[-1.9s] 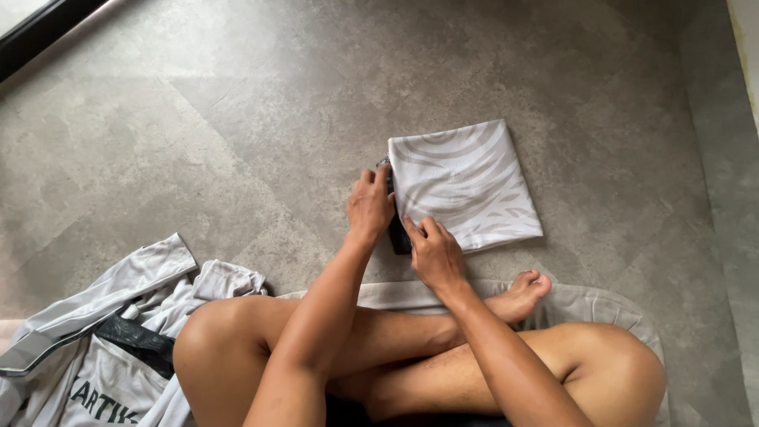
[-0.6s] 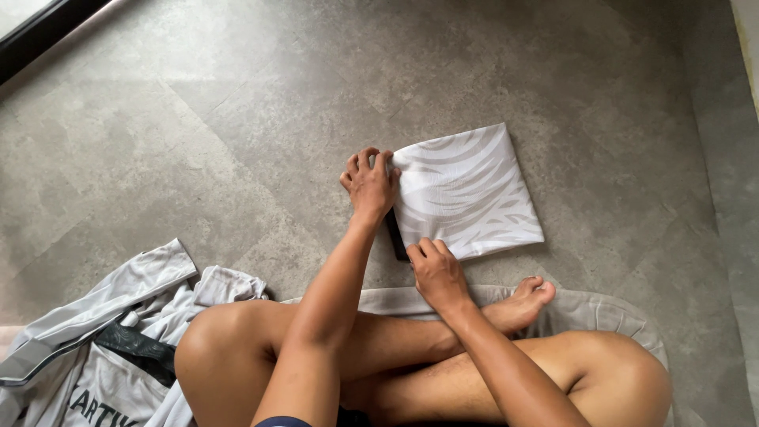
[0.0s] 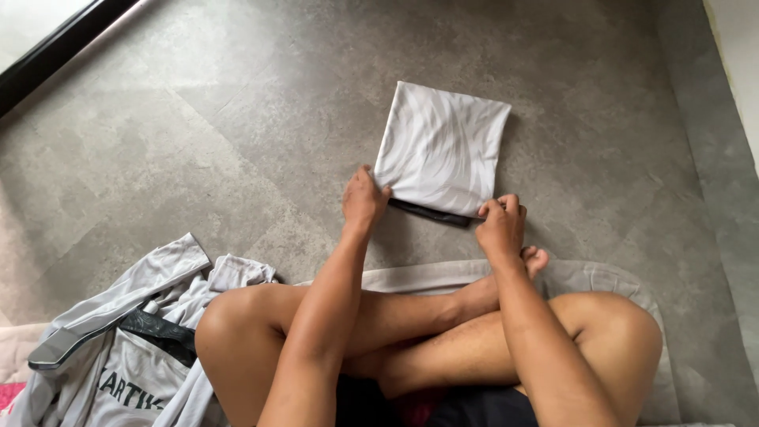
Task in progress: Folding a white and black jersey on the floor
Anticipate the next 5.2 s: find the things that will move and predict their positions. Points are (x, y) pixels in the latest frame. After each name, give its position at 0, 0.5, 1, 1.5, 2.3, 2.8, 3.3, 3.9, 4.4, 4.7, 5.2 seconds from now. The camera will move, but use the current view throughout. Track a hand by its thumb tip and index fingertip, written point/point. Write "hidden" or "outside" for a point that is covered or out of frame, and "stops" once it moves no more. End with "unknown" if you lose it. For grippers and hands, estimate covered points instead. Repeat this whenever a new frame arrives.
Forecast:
white jersey with black collar and round badge: (441, 152) (441, 153) (447, 158) (445, 164) (447, 168) (446, 169) (447, 162) (449, 160) (444, 180) (445, 203) (432, 221)
left hand: (386, 189)/(369, 171) (383, 181)/(373, 176) (385, 181)/(373, 172) (393, 189)/(385, 191) (395, 193)/(397, 178) (379, 207)/(400, 193) (378, 196)/(398, 183) (387, 186)/(395, 173) (380, 178)/(379, 174) (370, 172)/(378, 186) (371, 181)/(377, 189)
right hand: (488, 222)/(486, 219) (484, 213)/(493, 208) (484, 220)/(488, 216) (481, 209)/(499, 204) (489, 206)/(507, 191) (493, 211)/(486, 196) (493, 219)/(495, 182) (495, 198)/(503, 176) (508, 184)/(506, 192) (523, 182)/(521, 201) (497, 183)/(490, 195)

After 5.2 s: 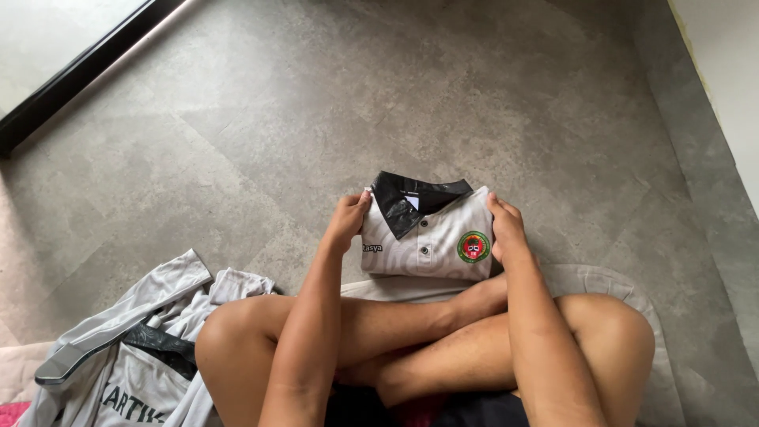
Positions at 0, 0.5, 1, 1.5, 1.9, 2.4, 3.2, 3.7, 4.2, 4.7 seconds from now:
white jersey with black collar and round badge: (427, 231) (424, 227) (425, 217) (426, 196) (424, 199) (414, 223) stops
left hand: (367, 194)/(374, 202) (383, 198)/(377, 197) (377, 193)/(369, 192) (371, 194)/(355, 190) (377, 214)/(356, 201) (368, 252)/(353, 226) (419, 200)/(404, 158) (425, 210)/(427, 199) (362, 175)/(360, 160) (363, 170)/(361, 169)
right hand: (489, 192)/(482, 204) (464, 212)/(472, 202) (472, 203)/(474, 200) (476, 207)/(500, 181) (468, 223)/(494, 187) (453, 258)/(484, 209) (443, 197)/(454, 172) (443, 193)/(455, 169) (434, 199)/(436, 169) (464, 185)/(471, 170)

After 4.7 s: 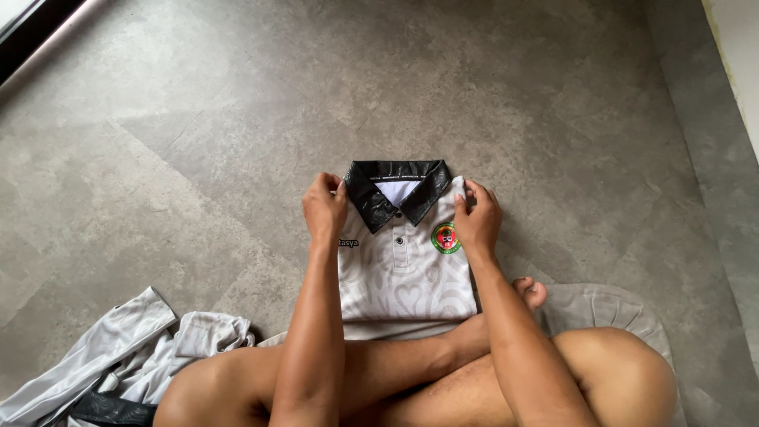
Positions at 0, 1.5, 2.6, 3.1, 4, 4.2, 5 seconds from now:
left hand: (343, 186)/(341, 185) (337, 182)/(339, 175) (398, 216)/(364, 187) (339, 191)/(320, 182) (348, 188)/(336, 198) (350, 189)/(349, 200) (339, 197)/(346, 207)
right hand: (458, 198)/(467, 182) (411, 221)/(410, 194) (420, 214)/(438, 181) (464, 192)/(479, 172) (454, 200)/(465, 201) (453, 195)/(460, 194) (480, 197)/(472, 198)

